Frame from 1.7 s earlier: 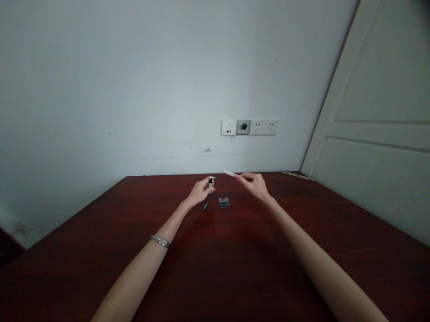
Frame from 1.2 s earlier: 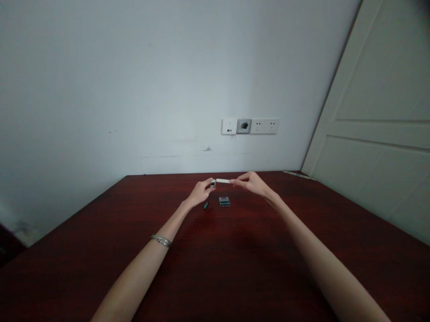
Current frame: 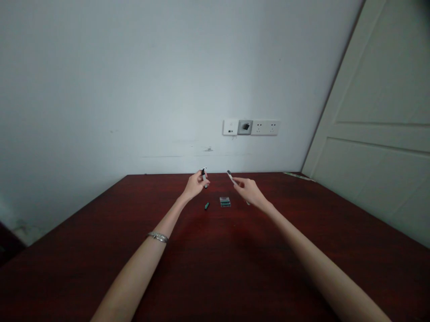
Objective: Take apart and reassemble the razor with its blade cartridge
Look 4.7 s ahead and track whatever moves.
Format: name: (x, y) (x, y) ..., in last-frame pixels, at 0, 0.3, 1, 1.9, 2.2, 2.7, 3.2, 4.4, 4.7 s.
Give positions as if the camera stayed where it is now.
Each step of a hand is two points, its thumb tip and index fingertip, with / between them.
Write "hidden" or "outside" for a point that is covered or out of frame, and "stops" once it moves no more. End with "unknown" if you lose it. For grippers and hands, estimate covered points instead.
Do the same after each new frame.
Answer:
silver and black razor handle: (204, 177) (204, 178) (205, 178) (208, 182) (208, 183) (209, 183) (208, 183) (211, 185) (212, 185)
white toothbrush: (237, 186) (238, 204) (239, 208) (242, 213) stops
dark razor blade cartridge: (226, 203) (226, 203) (226, 203) (226, 203) (226, 203) (226, 203) (224, 203) (223, 187) (223, 188)
left hand: (209, 181)/(206, 177) (208, 182)/(206, 178) (209, 184)/(207, 179) (212, 188)/(210, 183) (212, 188)/(211, 184) (212, 188)/(211, 184) (212, 189)/(211, 184) (215, 191)/(213, 187) (216, 190)/(214, 186)
right hand: (235, 185)/(230, 180) (238, 204)/(235, 201) (239, 209)/(238, 208) (231, 197)/(229, 198) (226, 201)/(225, 202) (226, 201)/(225, 203) (225, 201)/(225, 202) (225, 185)/(224, 189) (224, 185)/(223, 188)

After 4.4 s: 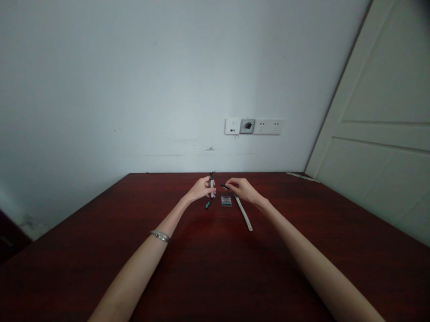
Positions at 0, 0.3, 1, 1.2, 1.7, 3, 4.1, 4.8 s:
silver and black razor handle: (212, 184) (213, 184) (213, 182) (213, 182) (213, 182) (212, 184) (219, 191) (218, 192)
dark razor blade cartridge: (224, 186) (224, 187) (223, 187) (223, 187) (222, 186) (224, 174) hidden (219, 178)
left hand: (216, 190)/(214, 186) (217, 190)/(215, 185) (217, 188)/(216, 183) (217, 188)/(216, 184) (217, 188)/(215, 183) (220, 190)/(214, 185) (223, 197)/(218, 197) (222, 196)/(216, 199)
right hand: (227, 185)/(226, 189) (225, 184)/(224, 187) (223, 186)/(223, 187) (224, 188)/(222, 186) (224, 188)/(221, 184) (228, 176)/(227, 175) unknown

